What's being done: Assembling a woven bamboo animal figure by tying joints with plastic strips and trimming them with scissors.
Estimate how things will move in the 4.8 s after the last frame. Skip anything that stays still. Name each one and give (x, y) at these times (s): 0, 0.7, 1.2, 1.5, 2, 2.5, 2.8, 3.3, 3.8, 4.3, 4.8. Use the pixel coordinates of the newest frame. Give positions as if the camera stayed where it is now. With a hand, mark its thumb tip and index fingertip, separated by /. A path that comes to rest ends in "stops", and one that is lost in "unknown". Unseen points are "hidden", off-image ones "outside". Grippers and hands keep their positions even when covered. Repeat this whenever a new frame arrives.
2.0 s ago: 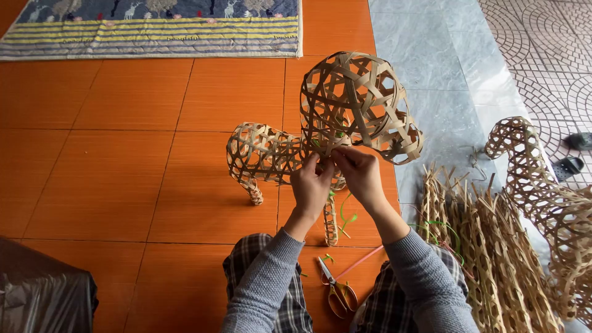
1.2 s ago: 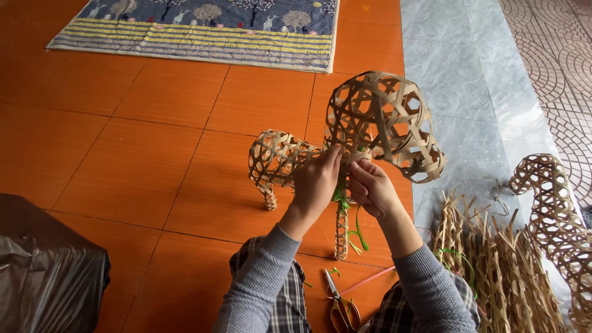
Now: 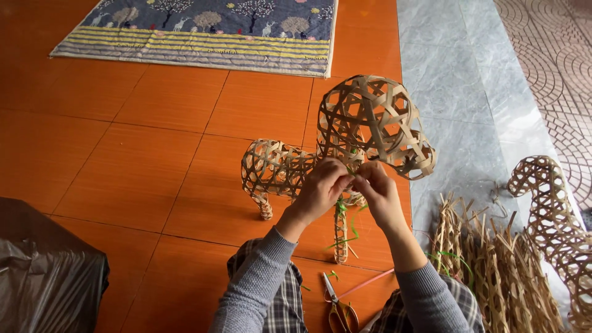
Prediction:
green plastic strip: (347, 208) (324, 203) (346, 219) (342, 211) (331, 212) (324, 217) (320, 212) (356, 200) (400, 213) (417, 207) (408, 209)
left hand: (350, 177)/(349, 179) (347, 178)/(347, 177) (353, 184)/(352, 184) (350, 173)/(355, 174) (343, 178)/(347, 178) (352, 180)/(349, 186) (345, 180)/(347, 183) (351, 171)/(354, 164) (344, 173)/(350, 174) (344, 169)/(350, 163) (339, 172)/(338, 157)
right hand: (354, 177)/(357, 186) (357, 176)/(353, 180) (354, 172)/(351, 162) (350, 171)/(346, 157) (358, 179)/(352, 180) (369, 173)/(369, 181) (355, 179)/(353, 182) (357, 183)/(357, 177) (348, 180)/(336, 172) (350, 173)/(346, 174) (348, 173)/(349, 171)

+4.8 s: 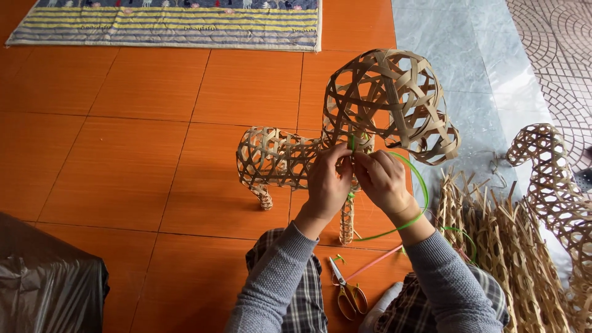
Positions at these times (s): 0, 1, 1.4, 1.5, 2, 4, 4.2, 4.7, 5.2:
yellow-handled scissors: (347, 290) (347, 290) (347, 290) (347, 290) (347, 290) (385, 270) (398, 258) (387, 206) (373, 186)
green plastic strip: (425, 194) (412, 235) (428, 200) (428, 200) (338, 231) (348, 161) stops
pink plastic strip: (374, 262) (374, 262) (374, 262) (374, 262) (374, 262) (366, 237) (375, 218) (380, 245) (380, 245)
left hand: (347, 158)/(347, 143) (348, 155)/(347, 140) (344, 161)/(353, 156) (348, 162)/(356, 161) (357, 159)/(355, 165) (339, 165)/(340, 169) stops
right hand: (357, 158)/(358, 156) (358, 152)/(357, 149) (369, 146)/(367, 149) (371, 146)/(367, 149) (339, 239)/(326, 253) (385, 276)/(374, 270) (403, 271)/(410, 271) (389, 215)/(371, 205) (375, 188)/(359, 197)

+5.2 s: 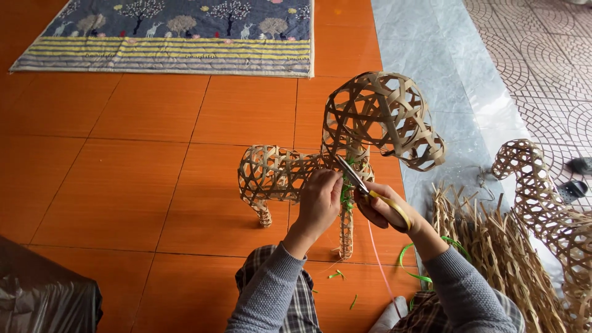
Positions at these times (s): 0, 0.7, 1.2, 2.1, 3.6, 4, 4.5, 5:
woven bamboo horse with green ties: (339, 153) (335, 159) (333, 162) (327, 166) (322, 166) (330, 166) (342, 162) (373, 167)
yellow-handled scissors: (372, 195) (433, 122) (507, 153) (469, 208) (441, 195) (405, 230) (407, 270) (407, 270)
green plastic strip: (346, 176) (345, 178) (342, 180) (321, 260) stops
left hand: (339, 178)/(342, 180) (340, 183)/(340, 183) (339, 185)/(339, 182) (340, 243)/(339, 229) (339, 226)/(332, 225) (359, 227)/(340, 216) (354, 225)/(349, 222) (333, 209)/(333, 204)
right hand: (374, 197)/(358, 207) (401, 155)/(442, 113) (468, 168)/(482, 151) (435, 208)/(452, 186) (408, 192)/(427, 184) (390, 226)/(399, 229) (383, 211)/(383, 193) (389, 217)/(389, 201)

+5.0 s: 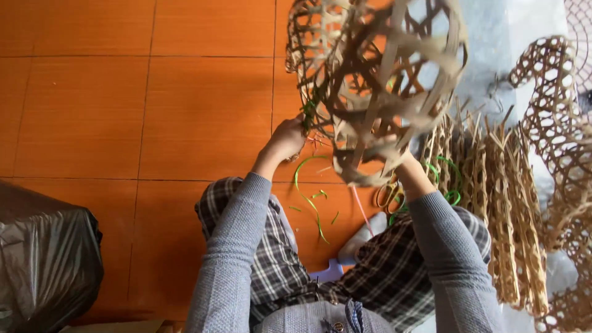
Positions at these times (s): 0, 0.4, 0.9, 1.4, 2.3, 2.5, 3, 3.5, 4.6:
woven bamboo horse with green ties: (356, 79) (343, 72) (348, 76) (346, 60) (52, 79) (53, 125) (48, 132) (53, 123) (109, 80)
left hand: (306, 133)/(308, 127) (300, 135)/(298, 117) (304, 135)/(298, 116) (317, 152)/(306, 147) (126, 116)/(109, 113) (94, 146)/(73, 150) (71, 163)/(46, 165) (164, 195)/(159, 197) (147, 132)/(140, 114)
right hand: (373, 138)/(375, 120) (350, 135)/(358, 118) (353, 134)/(358, 125) (348, 142)/(351, 123) (327, 188)/(319, 170) (337, 198)/(329, 182) (333, 200)/(328, 185) (360, 187)/(358, 168) (350, 129)/(360, 57)

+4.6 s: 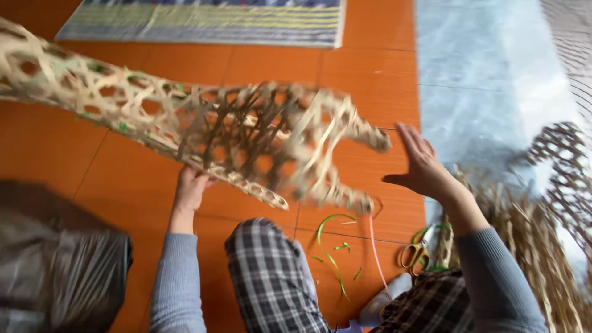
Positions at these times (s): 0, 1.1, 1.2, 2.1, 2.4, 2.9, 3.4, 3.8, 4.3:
woven bamboo horse with green ties: (194, 125) (294, 263) (294, 263) (296, 214) (293, 181) (285, 157) (145, 140) (137, 152) (140, 150)
left hand: (211, 167)/(209, 153) (327, 247)/(343, 250) (325, 250)/(339, 253) (337, 213)/(373, 174) (219, 149)/(219, 148) (293, 201)/(293, 191) (184, 178)/(172, 174) (157, 189)/(146, 187) (157, 191)/(149, 190)
right hand: (384, 181)/(396, 124) (405, 331)/(408, 312) outside/(400, 315) (390, 296)/(370, 254) (402, 233)/(368, 204) (376, 205)/(358, 180) (408, 246)/(406, 229) (407, 253)/(407, 238) (408, 257)/(405, 242)

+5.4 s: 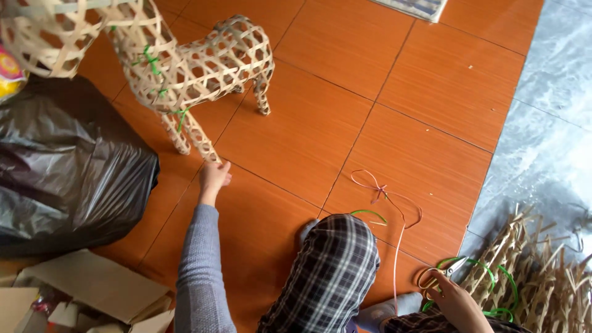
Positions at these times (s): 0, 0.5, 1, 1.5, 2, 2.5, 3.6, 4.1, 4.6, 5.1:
woven bamboo horse with green ties: (166, 74) (199, 82) stops
woven bamboo horse without front legs: outside outside outside outside outside outside (456, 116) (506, 122) (520, 138) (492, 139)
left hand: (228, 160)/(231, 171) (300, 166)/(298, 164) (357, 231)/(359, 236) (428, 267)/(416, 267) (393, 254)/(379, 252) (322, 258)/(307, 260) (439, 152)/(438, 114) (441, 161)/(446, 118) (461, 194)/(470, 139) (462, 197)/(468, 164)
right hand: (427, 289)/(428, 275) (459, 296)/(463, 278) outside outside outside outside (562, 207)/(559, 198) (470, 208)/(531, 187) (465, 202)/(498, 190) (444, 204)/(462, 204)

